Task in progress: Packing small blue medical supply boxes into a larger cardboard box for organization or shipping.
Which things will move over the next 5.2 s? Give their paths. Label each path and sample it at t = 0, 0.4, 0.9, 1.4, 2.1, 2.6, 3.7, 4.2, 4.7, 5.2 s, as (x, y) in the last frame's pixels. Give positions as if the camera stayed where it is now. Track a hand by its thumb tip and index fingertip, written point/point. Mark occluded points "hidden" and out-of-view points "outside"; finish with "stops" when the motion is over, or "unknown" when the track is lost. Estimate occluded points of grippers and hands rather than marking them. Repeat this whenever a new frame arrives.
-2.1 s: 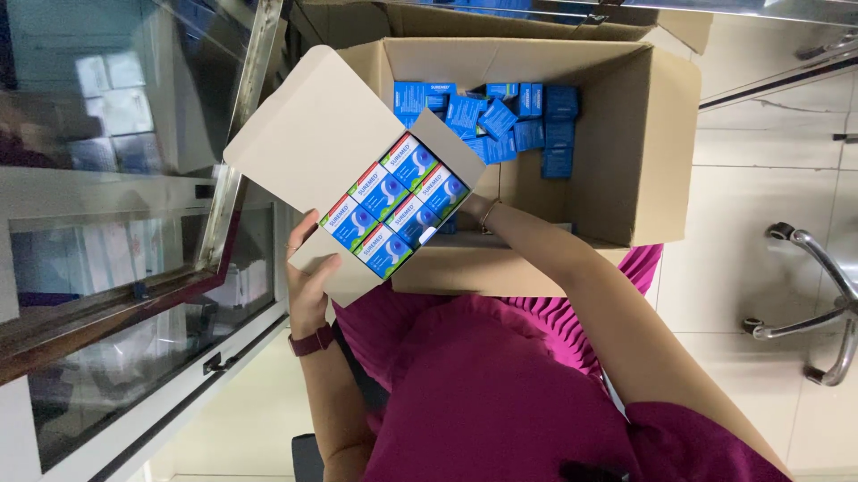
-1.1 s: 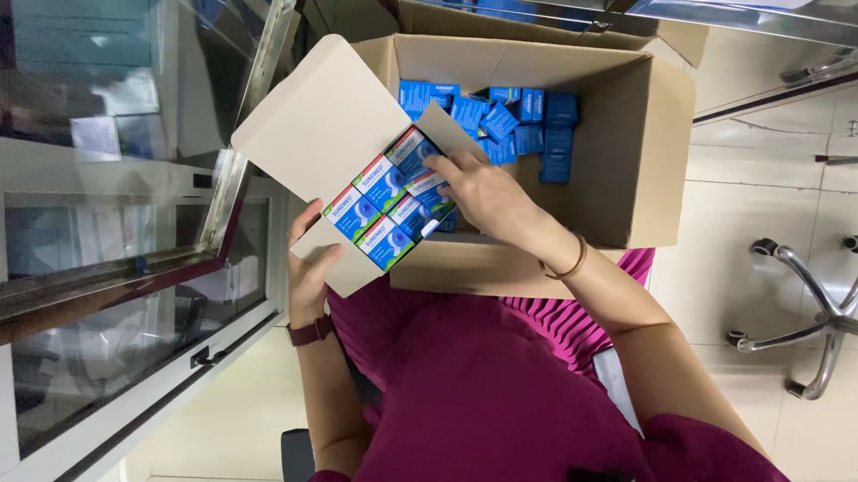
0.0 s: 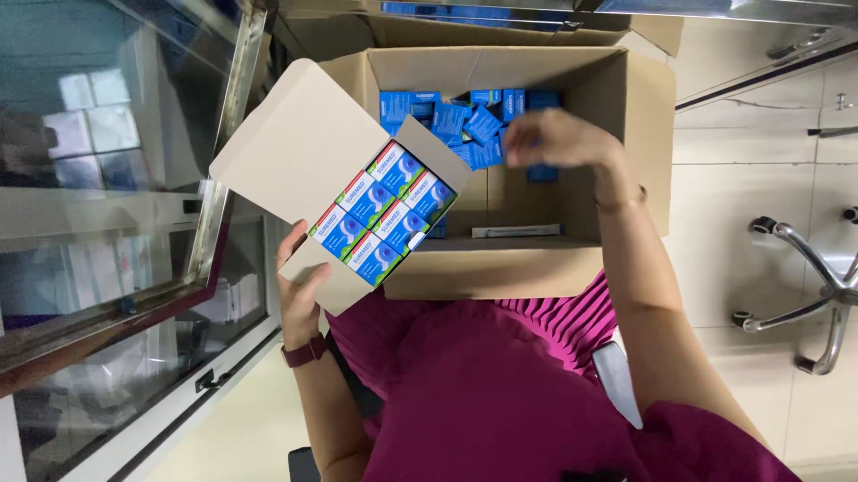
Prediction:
small blue tape box: hidden hidden (492, 122) (434, 163) (391, 178) (391, 174) (391, 164) stops
small blue tape box: hidden hidden hidden hidden hidden hidden hidden (499, 106) (416, 187) (421, 198)
right hand: (514, 165)/(508, 153) (496, 131)/(493, 107) (486, 140)/(493, 111) (444, 179)/(427, 150) (423, 193)/(384, 161) (407, 171)/(382, 154) (451, 143)/(440, 99) (505, 97)/(486, 79) (419, 194)/(403, 168) (426, 195)/(421, 175)

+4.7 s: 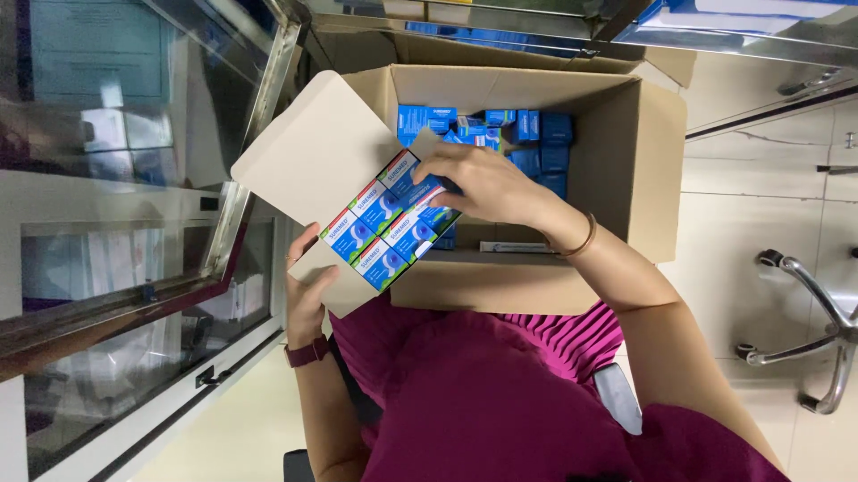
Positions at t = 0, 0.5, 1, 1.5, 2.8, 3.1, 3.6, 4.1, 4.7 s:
left hand: (339, 268)/(317, 228) (337, 269)/(315, 229) (337, 270)/(316, 230) (338, 268)/(317, 228) (332, 251)/(294, 220) (347, 244)/(298, 211) (342, 266)/(317, 219) (400, 262)/(378, 204) (400, 251)/(377, 196)
right hand: (434, 208)/(420, 181) (440, 209)/(437, 189) (446, 188)/(449, 147) (459, 190)/(453, 178) (437, 202)/(439, 178) (434, 209)/(453, 184) (417, 236)/(438, 199) (423, 249)/(445, 188) (419, 245)/(443, 180)

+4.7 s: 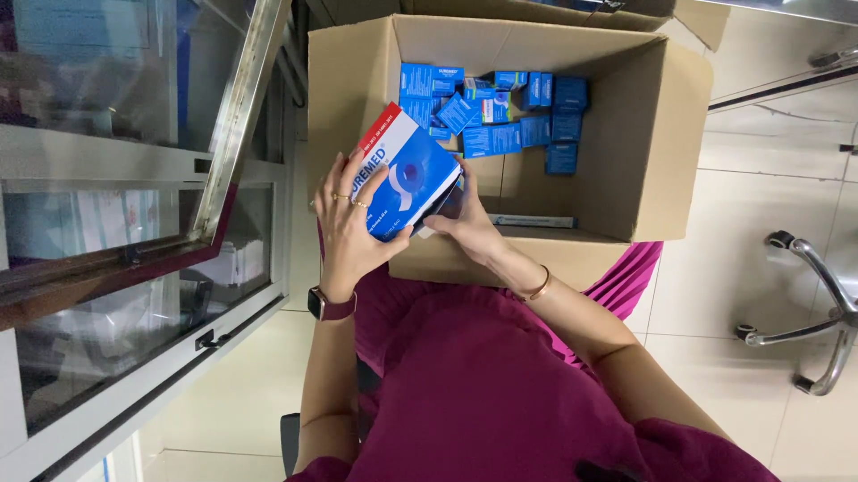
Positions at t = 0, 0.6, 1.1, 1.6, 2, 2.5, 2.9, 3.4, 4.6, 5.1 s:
left hand: (407, 228)/(384, 169) (408, 235)/(399, 180) (402, 232)/(398, 180) (411, 238)/(408, 193) (421, 239)/(406, 186) (421, 238)/(400, 180) (420, 238)/(399, 181) (408, 239)/(402, 185) (385, 236)/(358, 190) (380, 229)/(357, 189)
right hand: (427, 222)/(456, 155) (445, 200)/(457, 155) (448, 200)/(454, 156) (448, 190)/(451, 155) (430, 206)/(462, 157) (427, 217)/(455, 163) stops

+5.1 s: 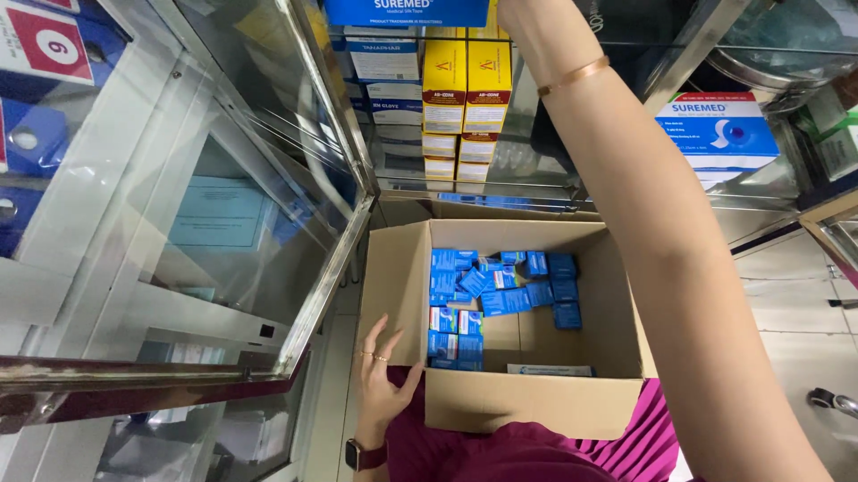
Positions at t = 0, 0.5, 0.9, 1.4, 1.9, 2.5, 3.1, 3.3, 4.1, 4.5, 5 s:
blue Suremed display carton: (715, 129) (715, 129) (715, 129) (703, 151) (526, 294) (414, 347) (419, 342) (413, 342) (421, 344) (424, 345) (432, 340)
left hand: (419, 364)/(401, 331) (418, 366)/(399, 334) (428, 367)/(413, 335) (433, 361)/(420, 332) (394, 336)/(404, 311) (346, 350)/(362, 328) (392, 354)/(363, 325) (389, 343)/(351, 325) (345, 371)/(338, 355) (360, 361)/(357, 344) (370, 373)/(371, 340)

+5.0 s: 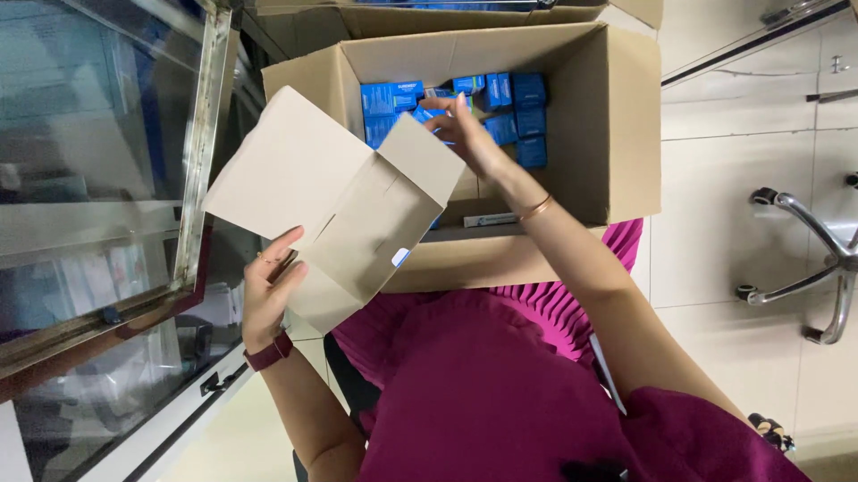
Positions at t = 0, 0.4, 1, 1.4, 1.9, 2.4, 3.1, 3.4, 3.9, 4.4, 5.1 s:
blue Suremed display carton: (371, 225) (352, 215) (355, 213) (352, 214) (357, 213) (361, 211) (362, 213) (361, 215) (361, 213) (355, 209) (354, 210)
small blue tape box: hidden hidden hidden hidden (399, 237) (329, 242) (324, 242) (333, 242) (328, 247) (321, 235) (318, 236)
left hand: (306, 269)/(299, 231) (292, 262)/(278, 228) stops
right hand: (460, 95)/(424, 103) (426, 194)/(426, 179) (427, 202)/(421, 193) (427, 204)/(421, 187) (421, 238)/(395, 222) (361, 258)/(331, 221) (343, 266)/(317, 210) (351, 234)/(317, 221) (351, 239)/(320, 224) (416, 268)/(410, 256) (420, 193)/(406, 155)

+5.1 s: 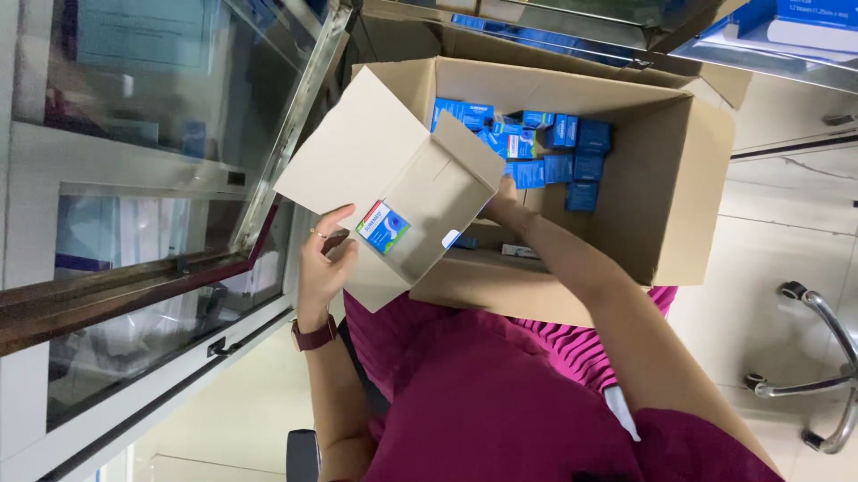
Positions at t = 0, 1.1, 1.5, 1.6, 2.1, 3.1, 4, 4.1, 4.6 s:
small blue tape box: hidden (428, 235) (415, 254) stops
small blue tape box: (558, 169) (558, 169) (558, 169) (558, 169) (559, 169) (516, 226) (409, 193) stops
right hand: (469, 208)/(465, 169) (433, 251)/(431, 201) (422, 240)/(421, 221) (452, 251)/(448, 239) (569, 188)/(565, 153) (518, 243)/(495, 207) (416, 186)/(416, 166) (418, 187)/(419, 168) (429, 203)/(414, 165)

